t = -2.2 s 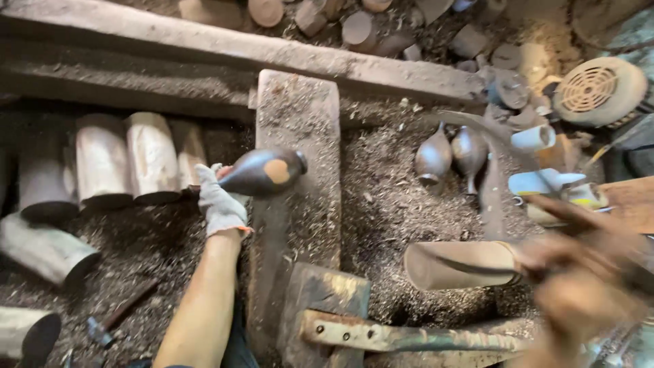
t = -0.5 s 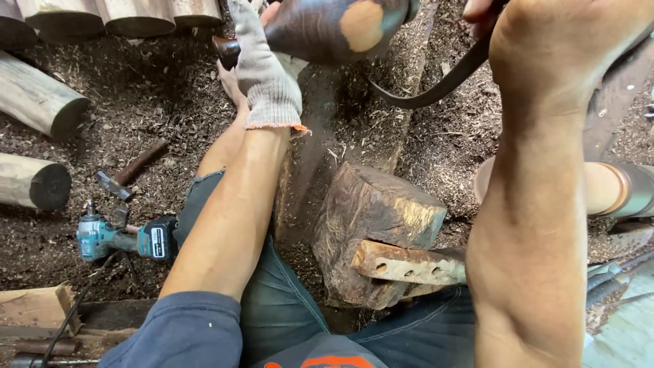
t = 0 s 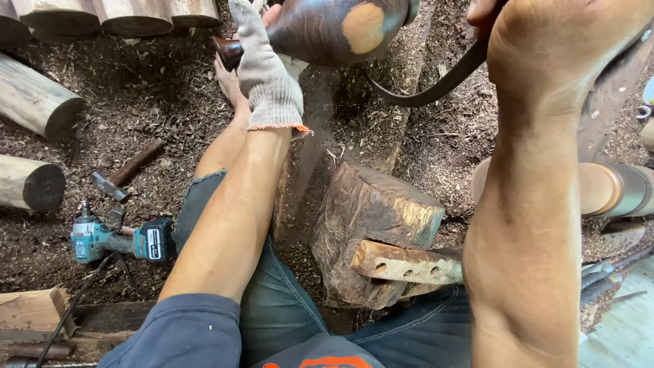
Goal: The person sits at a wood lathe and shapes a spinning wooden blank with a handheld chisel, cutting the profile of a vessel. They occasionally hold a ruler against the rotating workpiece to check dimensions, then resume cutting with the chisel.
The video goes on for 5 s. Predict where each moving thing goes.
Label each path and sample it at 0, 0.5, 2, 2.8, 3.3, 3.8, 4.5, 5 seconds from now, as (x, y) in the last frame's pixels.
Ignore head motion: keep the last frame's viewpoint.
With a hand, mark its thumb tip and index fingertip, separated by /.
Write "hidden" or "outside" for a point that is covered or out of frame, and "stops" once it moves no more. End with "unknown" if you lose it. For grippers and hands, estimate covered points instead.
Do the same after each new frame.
dark wooden vase with a light patch: (325, 29) (330, 36) outside outside outside outside outside outside
curved metal calipers: (450, 80) (458, 85) outside outside outside outside outside outside
left hand: (212, 45)/(246, 20) (223, 59)/(242, 37) unknown
right hand: outside outside/(483, 6) outside outside outside outside outside outside

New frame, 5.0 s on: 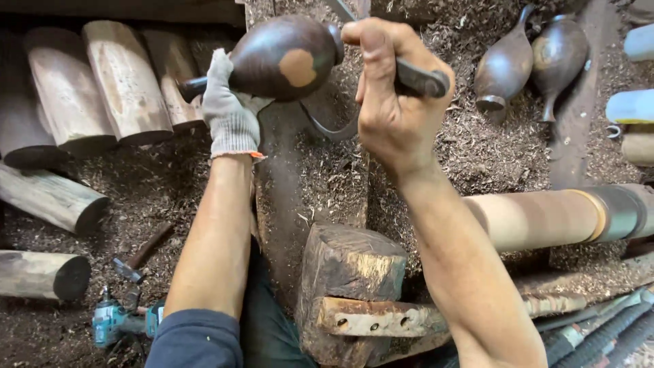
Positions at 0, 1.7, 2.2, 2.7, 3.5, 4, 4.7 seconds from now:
dark wooden vase with a light patch: (278, 59) (314, 35) hidden hidden (397, 94) stops
curved metal calipers: (404, 78) (525, 114) outside outside outside stops
wooden tool rest bar with holes: (419, 318) (419, 318) (419, 318) (419, 318) (419, 318) (394, 307) (384, 318)
left hand: (218, 54)/(230, 49) (269, 25)/(276, 23) (441, 80)/(435, 69) unknown
right hand: (371, 44)/(347, 39) (580, 86)/(537, 61) outside outside outside outside outside

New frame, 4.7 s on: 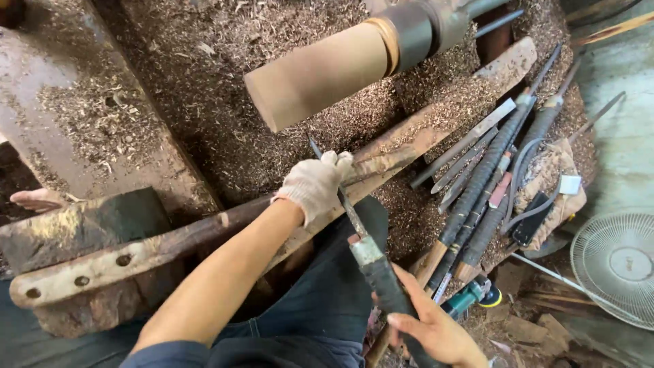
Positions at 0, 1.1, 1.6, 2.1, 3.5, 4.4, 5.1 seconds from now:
long chisel with a black wrapped handle: (374, 266) (382, 243) (396, 233) (379, 249) (373, 248) (382, 239) (371, 250)
wooden tool rest bar with holes: (220, 225) (235, 212) stops
left hand: (328, 193)/(351, 165) (333, 180)/(328, 172) (340, 183)/(331, 174) (339, 184)/(333, 173) (329, 187)/(322, 176) stops
right hand: (389, 323)/(387, 263) (403, 296)/(395, 234) (425, 279)/(408, 224) (397, 304)/(395, 243) (392, 299)/(388, 237) (407, 286)/(394, 229) (386, 306)/(386, 243)

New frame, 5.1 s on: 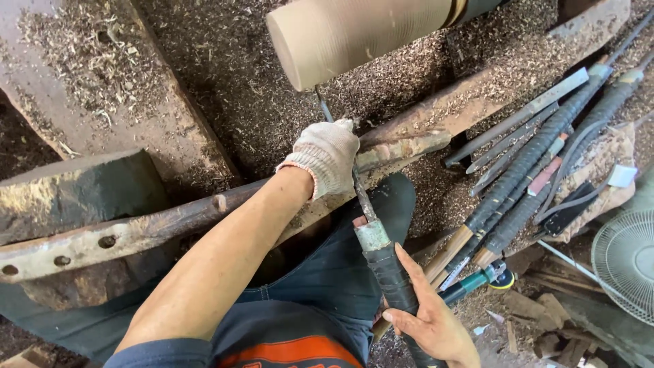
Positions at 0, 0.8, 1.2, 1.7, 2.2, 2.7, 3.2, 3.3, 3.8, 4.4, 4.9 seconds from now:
long chisel with a black wrapped handle: (378, 250) (375, 253) (400, 250) (402, 248) (383, 254) (379, 253) (397, 251) (393, 252) (378, 257) (415, 243) (419, 241)
left hand: (346, 177)/(340, 159) (354, 174)/(352, 155) (361, 177)/(354, 159) (361, 174)/(356, 160) (360, 184)/(354, 160) (356, 189)/(352, 159) (362, 173)/(356, 157) (361, 175)/(354, 158) (360, 179)/(359, 157) (379, 171)/(370, 153) (381, 174)/(371, 155)
right hand: (385, 316)/(396, 245) (376, 317)/(395, 253) (410, 314)/(415, 245) (415, 310)/(417, 242) (383, 318)/(399, 251) (377, 316)/(396, 251) (404, 314)/(414, 245) (399, 314)/(411, 244) (376, 320)/(397, 255) (425, 306)/(430, 243) (434, 305)/(432, 239)

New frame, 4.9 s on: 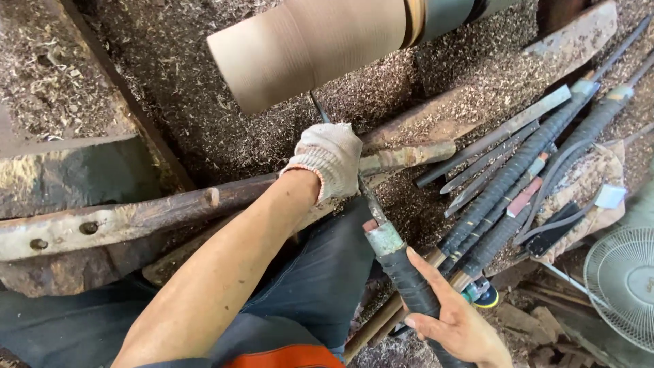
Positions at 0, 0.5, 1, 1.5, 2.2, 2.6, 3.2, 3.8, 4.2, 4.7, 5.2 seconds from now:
long chisel with a black wrapped handle: (391, 255) (380, 262) (371, 266) (399, 293) (416, 246) (412, 238) (428, 232) (407, 245) (397, 250) (433, 235) (448, 231)
wooden tool rest bar with holes: (213, 198) (213, 198) (213, 198) (213, 198) (232, 185) (263, 183) stops
left hand: (351, 185)/(342, 166) (352, 180)/(347, 165) (352, 181)/(371, 144) (335, 86)/outside (384, 152)/(389, 132) (376, 157)/(379, 133) (380, 161)/(376, 134) (376, 165)/(379, 137) (376, 167)/(383, 140) (396, 158)/(396, 139) (405, 161)/(397, 136)
right hand: (407, 322)/(407, 252) (385, 329)/(395, 265) (366, 334)/(387, 272) (398, 360)/(414, 292) (422, 317)/(429, 240) (419, 305)/(426, 231) (445, 300)/(442, 225) (411, 311)/(422, 244) (392, 313)/(410, 249) (439, 300)/(446, 235) (462, 294)/(457, 226)

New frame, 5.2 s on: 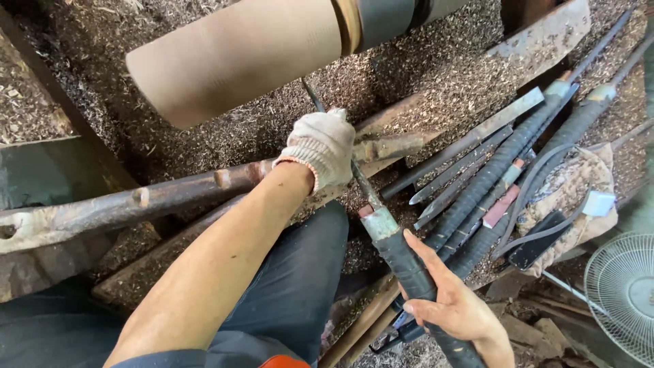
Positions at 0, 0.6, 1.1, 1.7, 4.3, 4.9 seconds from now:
long chisel with a black wrapped handle: (389, 240) (362, 248) (346, 251) (342, 249) (395, 192) (395, 192)
metal ruler: (404, 307) (404, 307) (404, 307) (404, 307) hidden (18, 158)
wooden tool rest bar with holes: (189, 188) (189, 188) (189, 188) (189, 188) (119, 188) (77, 215)
left hand: (341, 165)/(333, 138) (335, 166)/(336, 144) (328, 168)/(334, 144) (328, 167)/(337, 143) (83, 189)/(91, 164) (4, 153)/outside
right hand: (404, 310)/(405, 234) (361, 320)/(383, 251) (337, 321)/(366, 251) (327, 315)/(359, 249) unknown

